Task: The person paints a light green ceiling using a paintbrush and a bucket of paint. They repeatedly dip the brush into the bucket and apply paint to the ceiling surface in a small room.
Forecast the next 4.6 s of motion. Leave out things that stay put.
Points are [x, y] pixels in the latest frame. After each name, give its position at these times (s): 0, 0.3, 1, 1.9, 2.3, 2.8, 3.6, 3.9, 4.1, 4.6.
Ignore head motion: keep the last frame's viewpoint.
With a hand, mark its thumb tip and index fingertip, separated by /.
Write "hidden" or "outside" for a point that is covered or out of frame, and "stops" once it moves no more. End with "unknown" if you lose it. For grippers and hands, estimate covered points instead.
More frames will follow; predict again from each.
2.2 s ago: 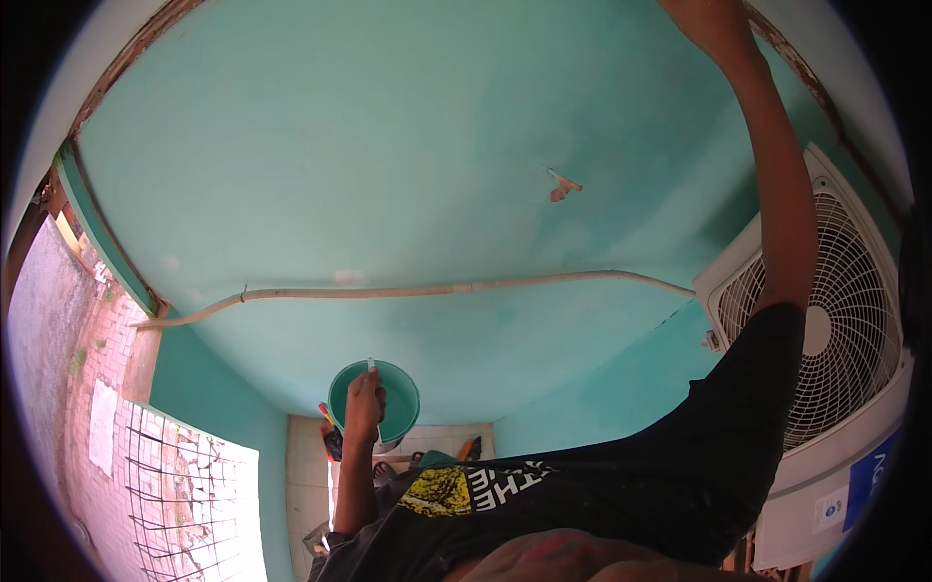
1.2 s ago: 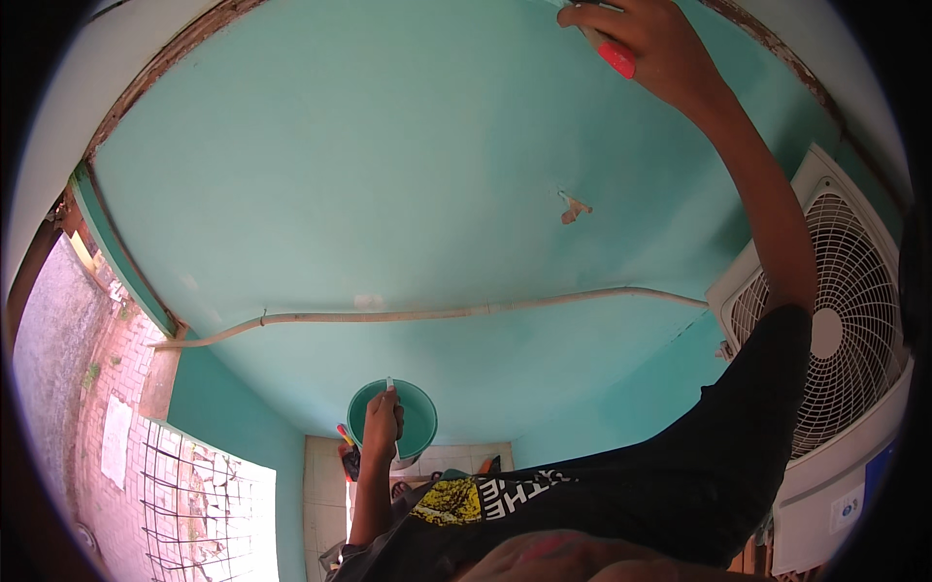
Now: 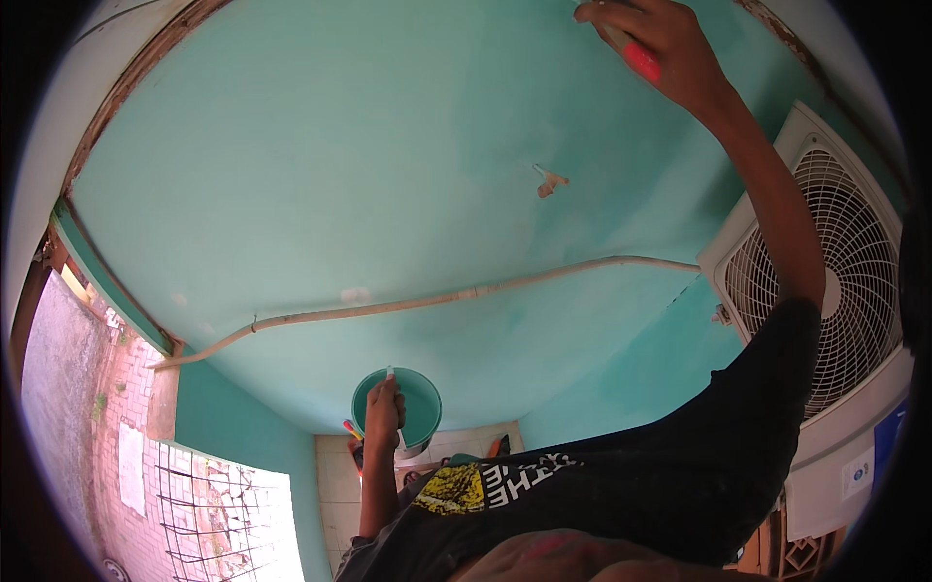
paintbrush with red-tipped handle: [612, 26] [605, 31] [594, 108] [587, 129] [600, 116] [589, 198] [597, 226] [680, 139] [562, 259] [599, 204]
left hand: [389, 376]/[395, 393] [391, 378]/[397, 395] [382, 379]/[388, 397] [390, 379]/[391, 398] [392, 377]/[393, 395] [387, 381]/[388, 400] [376, 379]/[379, 401] [374, 384]/[376, 406] [372, 384]/[376, 405] [374, 377]/[379, 397]
right hand: [614, 27]/[596, 14] [627, 46]/[603, 29] [619, 128]/[600, 118] [603, 124]/[596, 117] [600, 133]/[595, 121] [594, 221]/[589, 212] [616, 238]/[607, 229] [657, 147]/[657, 133] [565, 275]/[561, 272] [589, 237]/[588, 224]

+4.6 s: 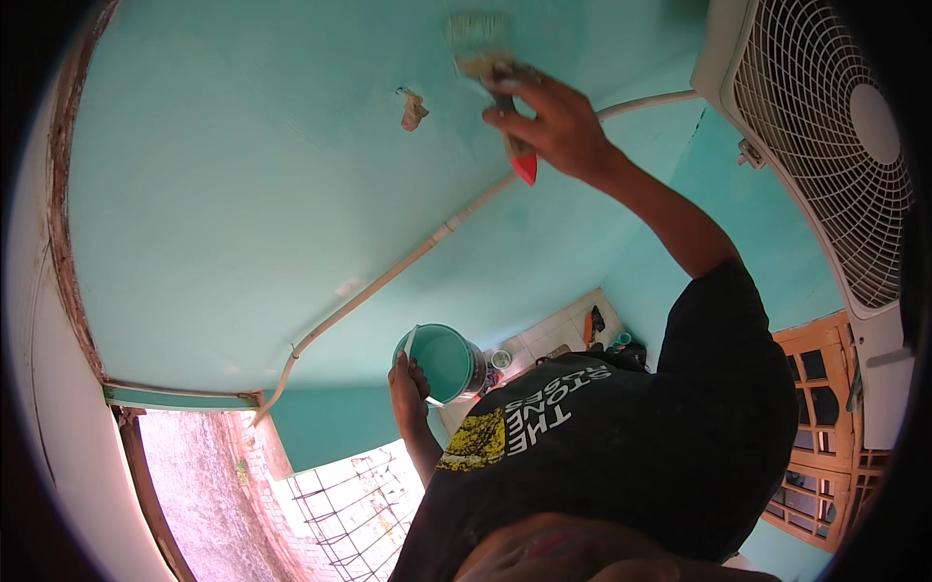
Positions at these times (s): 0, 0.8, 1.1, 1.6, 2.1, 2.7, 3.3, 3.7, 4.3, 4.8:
paintbrush with red-tipped handle: [497, 87] [528, 149] [544, 163] [514, 157] [522, 155] [556, 173] [538, 160] [469, 159] [485, 210] [464, 191]
right hand: [509, 130]/[494, 120] [526, 160]/[527, 152] [536, 166]/[539, 162] [517, 167]/[521, 162] [530, 163]/[530, 160] [551, 170]/[551, 165] [544, 168]/[540, 165] [476, 178]/[475, 175] [483, 212]/[481, 210] [469, 201]/[468, 198]

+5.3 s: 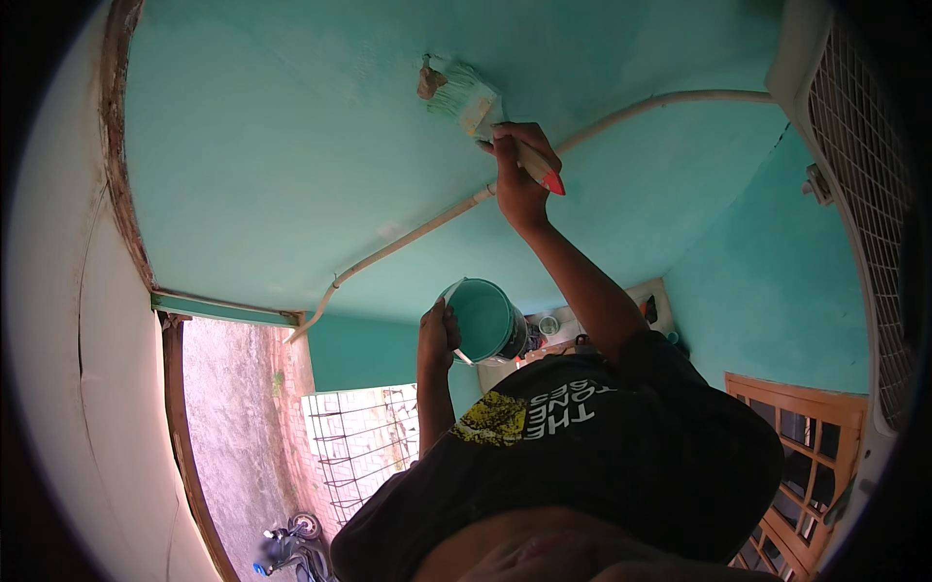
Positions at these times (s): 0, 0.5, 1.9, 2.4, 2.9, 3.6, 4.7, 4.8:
paintbrush with red-tipped handle: [497, 125] [499, 130] [525, 252] [470, 328] [467, 320] [461, 307] [495, 318] [493, 295]
bucket of green paint: [481, 320] [472, 330] [461, 328] [457, 331] [440, 350] [434, 352] [480, 329] [480, 326]
left hand: [438, 299]/[446, 316] [429, 310]/[438, 325] [420, 307]/[431, 323] [420, 304]/[444, 314] [417, 314]/[439, 326] [411, 322]/[433, 337] [462, 291]/[477, 306] [466, 292]/[479, 306]
right hand: [503, 140]/[500, 139] [495, 135]/[494, 132] [525, 253]/[529, 239] [473, 334]/[473, 322] [470, 346]/[471, 339] [464, 311]/[458, 302] [499, 325]/[503, 312] [496, 308]/[502, 297]

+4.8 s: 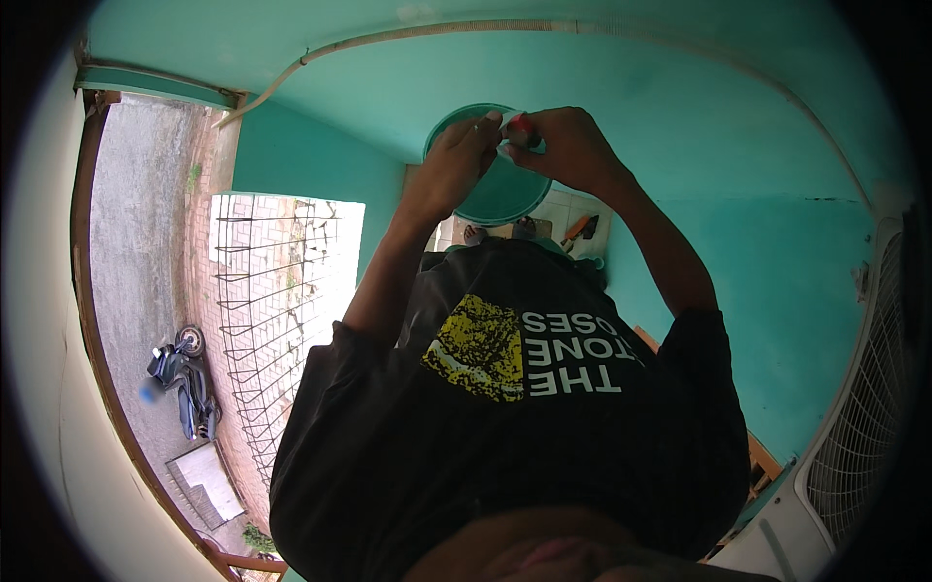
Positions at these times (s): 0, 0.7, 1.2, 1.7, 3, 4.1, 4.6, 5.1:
paintbrush with red-tipped handle: [514, 135] [545, 145] [536, 140] [535, 144] [529, 151] stops
bucket of green paint: [488, 164] [451, 159] [429, 160] [418, 169] [410, 170] [409, 166] [410, 165] [403, 175]
left hand: [493, 114]/[495, 139] [464, 114]/[467, 146] [433, 113]/[440, 146] [426, 117]/[436, 147] [403, 119]/[408, 153] [396, 122]/[399, 151] stops
right hand: [512, 152]/[522, 143] [565, 136]/[562, 133] [550, 134]/[552, 129] [549, 139]/[551, 134] [544, 149]/[545, 141] [535, 146]/[538, 141] stops

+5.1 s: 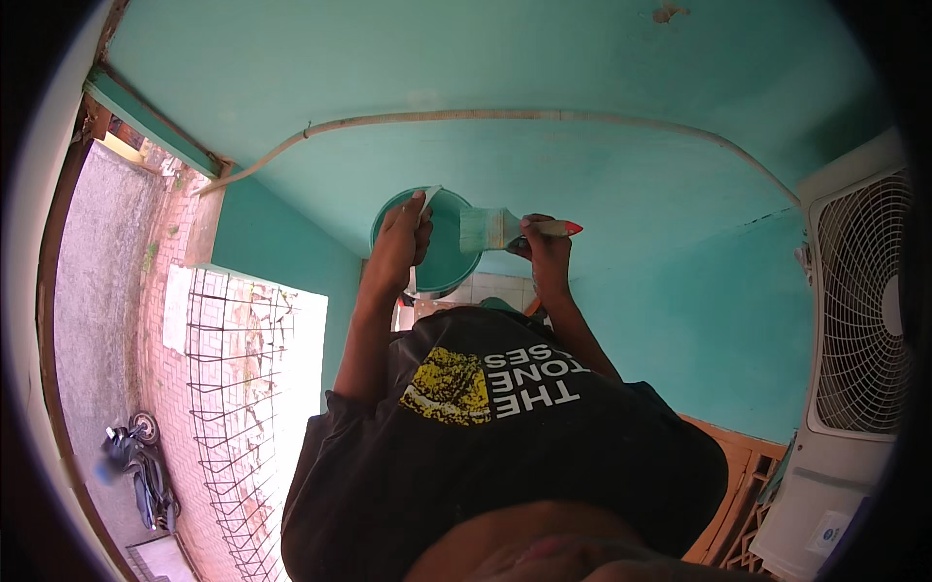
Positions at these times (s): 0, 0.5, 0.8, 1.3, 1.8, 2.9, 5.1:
paintbrush with red-tipped handle: [515, 228] [518, 230] [547, 166] outside hidden outside [580, 82]
bucket of green paint: [427, 243] [423, 241] [423, 240] [413, 250] [403, 248] [417, 237] [403, 238]
left hand: [419, 192]/[423, 221] [418, 194]/[419, 225] [416, 189]/[418, 218] [404, 203]/[409, 230] [396, 207]/[401, 232] [409, 200]/[411, 226] [394, 204]/[397, 229]
right hand: [528, 224]/[526, 221] [529, 226]/[529, 222] [567, 161]/[564, 154] outside unknown

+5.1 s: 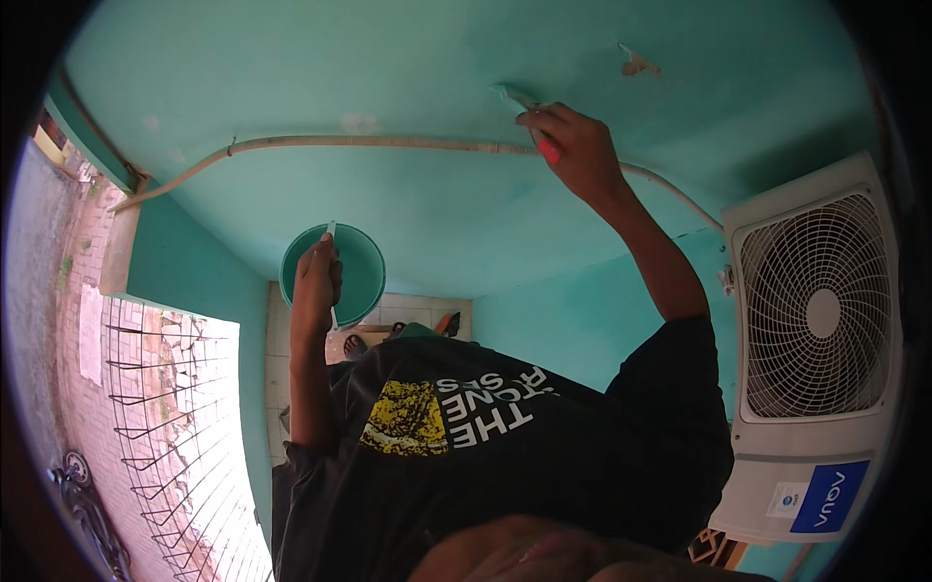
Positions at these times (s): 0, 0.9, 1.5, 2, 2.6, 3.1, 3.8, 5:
paintbrush with red-tipped handle: [530, 121] [547, 138] [550, 156] [558, 158] [539, 137] [501, 152] [471, 149] [499, 102]
bucket of green paint: [333, 274] [348, 275] [348, 278] [354, 268] [355, 274] [343, 267] [334, 279] [330, 274]
right hand: [548, 127]/[536, 115] [559, 151]/[547, 140] [558, 172]/[548, 155] [569, 161]/[565, 149] [543, 147]/[538, 132] [499, 173]/[495, 162] [476, 158]/[469, 150] [505, 106]/[502, 96]

